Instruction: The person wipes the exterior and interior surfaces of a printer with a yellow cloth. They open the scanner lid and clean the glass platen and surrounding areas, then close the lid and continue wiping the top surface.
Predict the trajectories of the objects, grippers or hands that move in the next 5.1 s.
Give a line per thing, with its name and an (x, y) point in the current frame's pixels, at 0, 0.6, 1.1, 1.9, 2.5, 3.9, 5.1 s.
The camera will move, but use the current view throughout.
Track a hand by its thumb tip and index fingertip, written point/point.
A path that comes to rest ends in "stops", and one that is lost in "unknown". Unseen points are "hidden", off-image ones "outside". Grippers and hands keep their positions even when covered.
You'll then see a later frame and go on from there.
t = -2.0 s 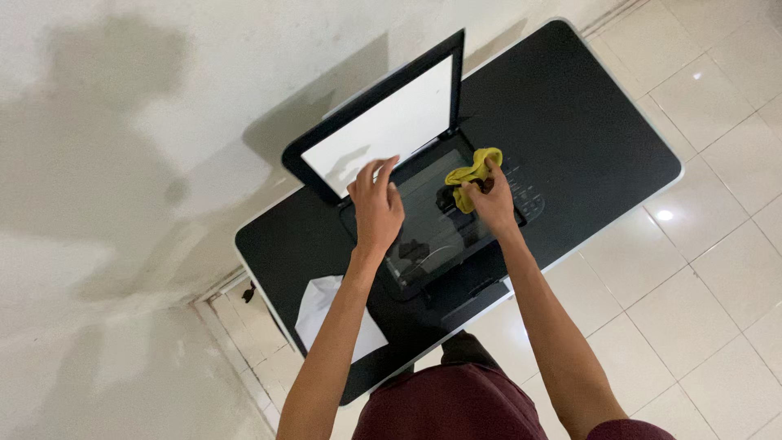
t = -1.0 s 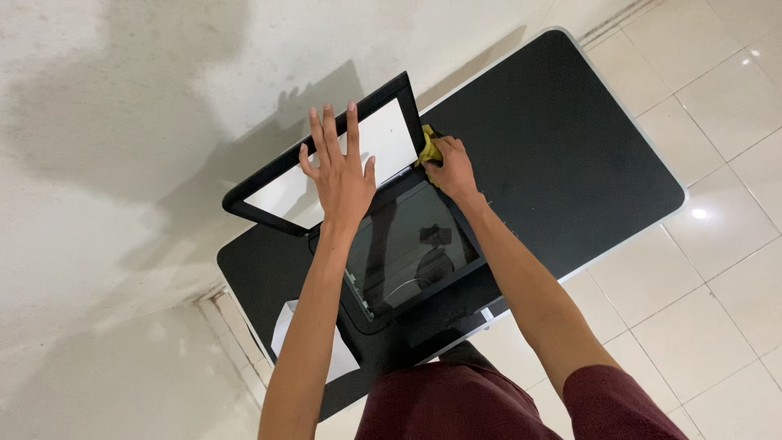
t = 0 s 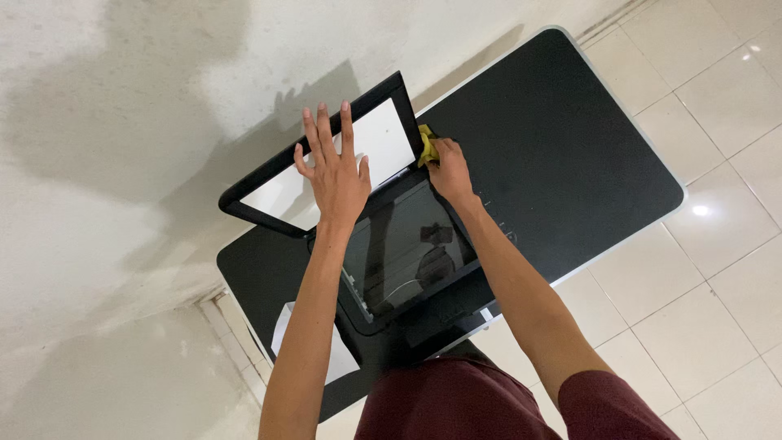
yellow cloth: (428, 145) (428, 142) (425, 143) (426, 142) (407, 114) (449, 175) (454, 176)
left hand: (363, 157)/(345, 109) (363, 157)/(343, 108) (363, 159)/(342, 109) (360, 162)/(342, 110) (357, 163)/(340, 110) (341, 164)/(343, 110) (437, 254)/(417, 213)
right hand: (427, 164)/(430, 142) (431, 160)/(434, 140) (419, 154)/(426, 139) (424, 153)/(431, 142) (403, 123)/(409, 111) (445, 185)/(454, 162) (442, 203)/(449, 173)

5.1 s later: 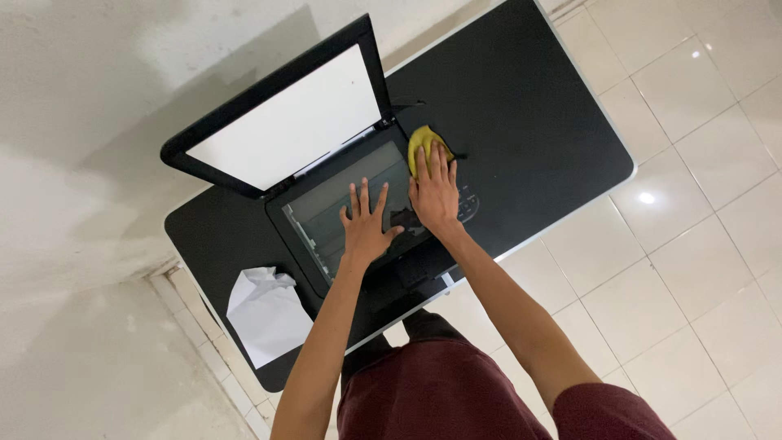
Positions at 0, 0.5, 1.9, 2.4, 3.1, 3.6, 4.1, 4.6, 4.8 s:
yellow cloth: (426, 149) (428, 143) (421, 125) (443, 164) (459, 168) (429, 113) (450, 149) (466, 177) (453, 157)
left hand: (403, 229)/(385, 185) (403, 226)/(386, 183) (404, 207)/(392, 178) stops
right hand: (412, 177)/(422, 146) (416, 174)/(424, 141) (407, 152)/(408, 123) (431, 188)/(433, 162) (441, 192)/(450, 161) (411, 140)/(418, 103) (434, 176)/(441, 143) (447, 198)/(454, 167) (436, 182)/(442, 149)

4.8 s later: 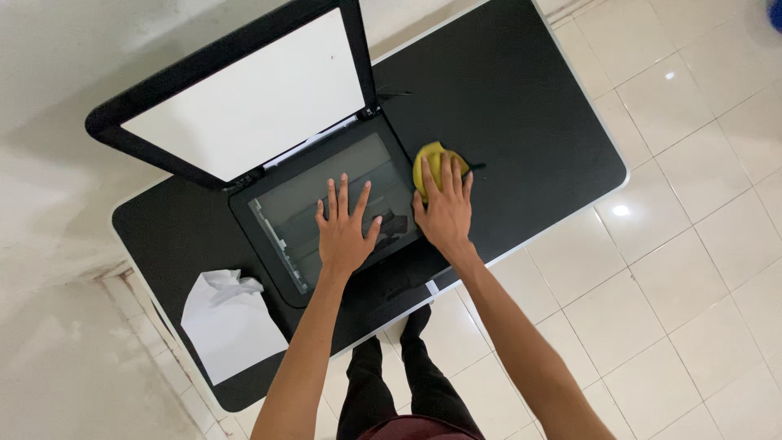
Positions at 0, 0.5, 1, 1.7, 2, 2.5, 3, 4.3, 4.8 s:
yellow cloth: (437, 167) (409, 118) (446, 187) (423, 216) (408, 184) (379, 128) (402, 173) (383, 142) (414, 202)
right hand: (417, 194)/(425, 158) (394, 150)/(397, 112) (429, 213)/(437, 180) (406, 241)/(412, 210) (398, 208)/(399, 178) (373, 155)/(370, 123) (398, 196)/(392, 171) (385, 165)/(373, 138) (413, 223)/(403, 198)

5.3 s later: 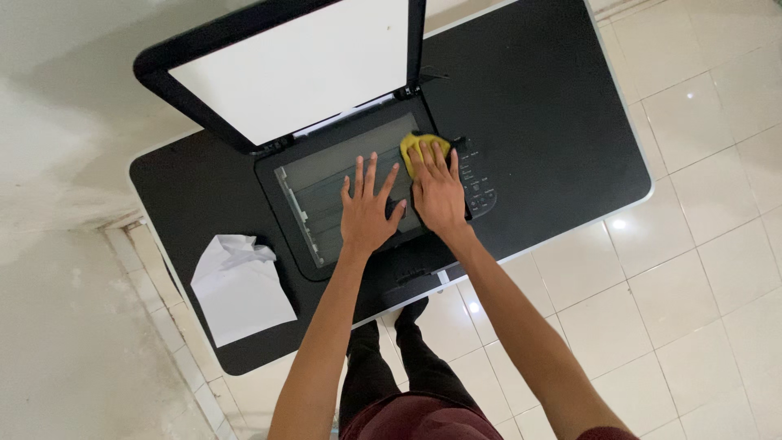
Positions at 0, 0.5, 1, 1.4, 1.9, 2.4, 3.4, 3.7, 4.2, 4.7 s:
yellow cloth: (424, 154) (415, 128) (411, 129) (384, 142) (345, 168) (409, 159) (423, 150) (410, 130) (385, 185) (423, 170)
left hand: (404, 203)/(396, 165) (404, 204)/(395, 168) (332, 221)/(312, 190) (325, 225)/(299, 193) (325, 227)/(300, 194) (325, 226)/(301, 194) (365, 232)/(334, 205) stops
right hand: (420, 179)/(414, 148) (410, 153)/(406, 124) (407, 155)/(403, 124) (374, 172)/(374, 138) (344, 192)/(334, 162) (403, 183)/(399, 153) (412, 175)/(411, 143) (397, 158)/(398, 125) (380, 211)/(372, 183) (418, 196)/(413, 166)

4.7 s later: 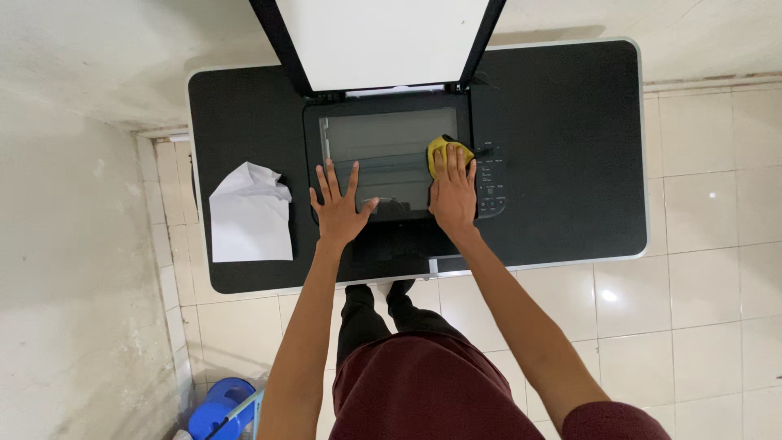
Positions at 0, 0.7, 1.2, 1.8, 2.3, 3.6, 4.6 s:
yellow cloth: (448, 156) (437, 168) (426, 154) (457, 168) (416, 173) (347, 185) (353, 185)
left hand: (378, 201)/(356, 166) (378, 199)/(357, 166) (379, 199)/(358, 165) (378, 200)/(357, 165) (375, 199)/(356, 165) (309, 215)/(302, 188) (312, 214)/(302, 186)
right hand: (437, 178)/(441, 150) (425, 194)/(429, 163) (405, 176)/(418, 146) (446, 194)/(447, 162) (400, 205)/(407, 167) (345, 216)/(336, 179) (330, 207)/(348, 175)

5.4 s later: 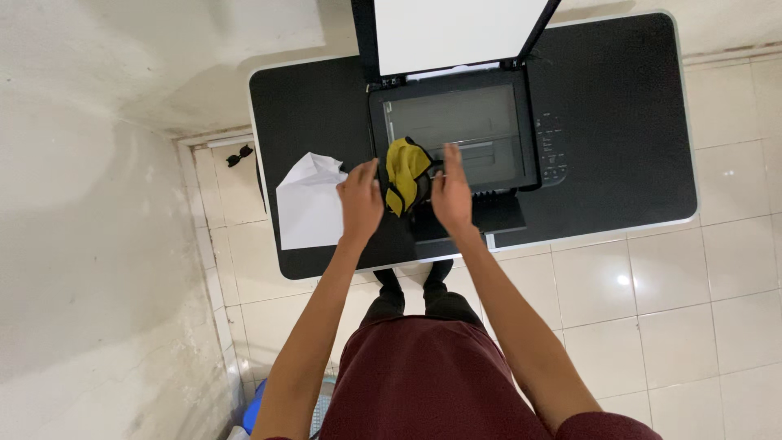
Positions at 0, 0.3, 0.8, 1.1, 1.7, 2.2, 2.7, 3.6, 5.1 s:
yellow cloth: (407, 172) (410, 162) (405, 176) (411, 165) (402, 152) (401, 164) (395, 132) (398, 150) (415, 149)
left hand: (376, 184)/(376, 161) (421, 190)/(421, 162) (411, 203)/(412, 177) (418, 191)/(421, 165) (408, 180)/(410, 153) (408, 189)/(411, 163) (402, 158)/(404, 131) (404, 175)/(409, 149) (384, 167)/(384, 137)

